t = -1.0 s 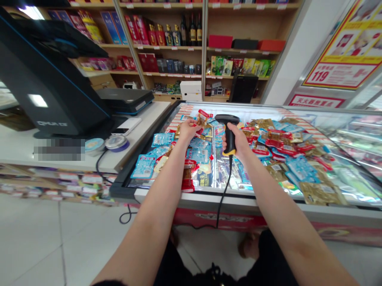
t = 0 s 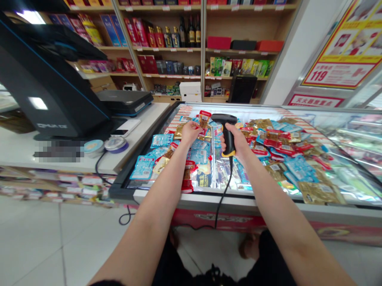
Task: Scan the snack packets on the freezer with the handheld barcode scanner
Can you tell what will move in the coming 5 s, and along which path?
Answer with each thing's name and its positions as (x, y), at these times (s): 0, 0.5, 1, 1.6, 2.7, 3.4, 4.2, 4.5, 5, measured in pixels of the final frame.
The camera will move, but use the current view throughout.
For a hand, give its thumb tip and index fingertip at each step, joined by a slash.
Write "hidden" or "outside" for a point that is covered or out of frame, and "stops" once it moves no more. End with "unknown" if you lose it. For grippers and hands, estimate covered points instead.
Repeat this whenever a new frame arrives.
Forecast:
black and yellow barcode scanner: (228, 133) (227, 134) (228, 133) (252, 125) (247, 131) (215, 135) (216, 137) stops
small red-edged snack packet: (204, 121) (204, 121) (204, 122) (221, 125) hidden hidden hidden hidden hidden
gold snack packet: (179, 132) (179, 132) (179, 132) (179, 132) (179, 132) (183, 129) (193, 125) stops
left hand: (202, 131)/(198, 127) (202, 131)/(199, 128) (202, 132)/(199, 128) (219, 132)/(217, 128) (205, 127)/(206, 123) (187, 135)/(177, 131) (189, 126)/(190, 125) stops
right hand: (224, 123)/(224, 134) (223, 123)/(223, 134) (224, 123)/(223, 133) (251, 112)/(249, 122) (244, 122)/(244, 128) (210, 127)/(210, 132) (207, 134)/(214, 136) (207, 137)/(213, 139) (206, 138)/(213, 141)

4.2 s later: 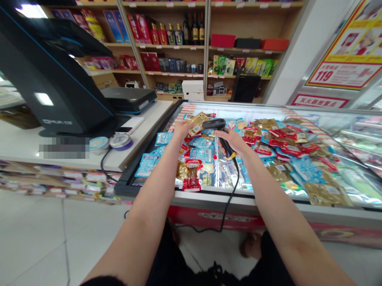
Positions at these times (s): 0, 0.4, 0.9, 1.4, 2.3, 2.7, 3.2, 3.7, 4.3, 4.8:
black and yellow barcode scanner: (222, 136) (221, 137) (221, 137) (222, 138) (310, 132) (286, 136) (234, 131) (223, 134) (225, 133) (228, 130)
gold snack packet: (198, 123) (197, 122) (198, 122) (223, 125) (286, 131) (269, 128) hidden hidden hidden hidden
small red-edged snack packet: hidden hidden hidden hidden hidden hidden hidden (194, 129) (192, 123) (202, 120)
right hand: (213, 132)/(219, 135) (213, 136)/(218, 138) (212, 137)/(218, 139) (213, 135)/(219, 137) (305, 121)/(305, 129) (280, 125)/(281, 132) (226, 125)/(231, 130) (216, 129)/(219, 133) (217, 127)/(221, 131) (224, 122)/(224, 131)

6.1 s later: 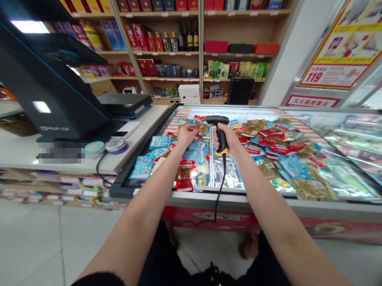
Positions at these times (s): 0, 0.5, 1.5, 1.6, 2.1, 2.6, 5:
black and yellow barcode scanner: (220, 133) (263, 130) (237, 132) (226, 133) (219, 136) (220, 135) (289, 135)
gold snack packet: hidden hidden (203, 130) (203, 130) (200, 130) hidden (251, 128)
right hand: (217, 121)/(217, 132) (261, 119)/(259, 126) (233, 124)/(234, 130) (222, 126)/(224, 131) (213, 130)/(215, 135) (213, 128)/(217, 133) (286, 124)/(285, 131)

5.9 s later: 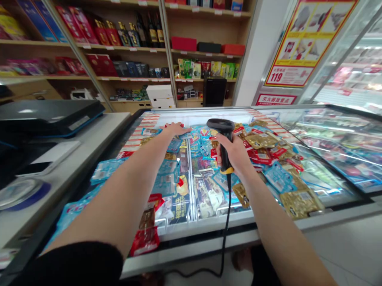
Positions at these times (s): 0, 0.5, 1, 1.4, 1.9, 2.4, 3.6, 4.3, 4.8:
black and yellow barcode scanner: (224, 141) (221, 148) (219, 149) (219, 150) (219, 150) (220, 138) (221, 142) stops
small red-edged snack packet: (178, 127) (166, 140) (162, 140) (159, 144) (166, 139) (185, 135) (193, 136) stops
left hand: (192, 132)/(181, 125) (173, 150)/(172, 139) (162, 139)/(157, 138) (161, 143)/(155, 146) (162, 146)/(160, 140) (183, 140)/(180, 136) (192, 143)/(187, 142) stops
right hand: (214, 134)/(220, 139) (212, 140)/(218, 144) (210, 141)/(218, 145) (210, 142)/(217, 146) (211, 141)/(218, 146) (213, 125)/(216, 136) (216, 130)/(216, 142) (213, 130)/(215, 144) (216, 128)/(215, 142)

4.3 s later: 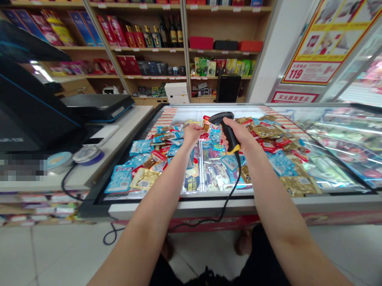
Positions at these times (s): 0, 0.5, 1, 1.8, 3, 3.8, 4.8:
black and yellow barcode scanner: (227, 130) (229, 130) (236, 131) (294, 128) (211, 138) (217, 134) (217, 135)
small red-edged snack packet: (205, 126) (205, 127) (209, 127) (255, 125) hidden hidden hidden
blue and brown snack packet: hidden hidden hidden hidden (161, 141) (194, 141) (189, 130)
left hand: (207, 132)/(201, 131) (206, 133)/(200, 131) (209, 134)/(205, 132) (259, 120)/(257, 117) (168, 142)/(164, 138) (192, 142)/(193, 137) (193, 131)/(190, 132)
right hand: (222, 118)/(224, 129) (225, 117)/(224, 128) (232, 117)/(231, 129) (295, 111)/(286, 124) (205, 128)/(206, 137) (213, 122)/(212, 132) (212, 124)/(214, 135)

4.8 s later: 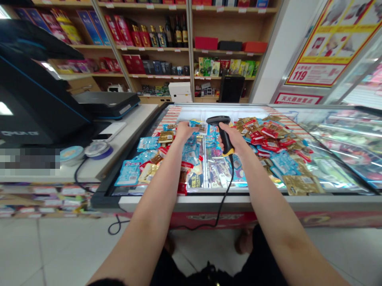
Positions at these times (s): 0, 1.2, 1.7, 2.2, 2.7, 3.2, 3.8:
black and yellow barcode scanner: (223, 133) (256, 129) (289, 131) (242, 130) (214, 137) (213, 138) (218, 135)
blue and brown snack packet: (195, 128) (222, 122) (253, 123) hidden hidden hidden hidden
light blue snack packet: hidden hidden hidden hidden (189, 133) (190, 133) (194, 126)
left hand: (199, 129)/(195, 130) (224, 122)/(218, 120) (249, 127)/(249, 127) (195, 127)/(195, 127) (190, 136)/(181, 131) (189, 142)/(181, 135) (191, 130)/(190, 127)
right hand: (218, 122)/(220, 133) (253, 114)/(250, 125) (289, 116)/(283, 127) (238, 118)/(237, 128) (208, 129)/(210, 136) (206, 129)/(210, 137) (212, 124)/(213, 133)

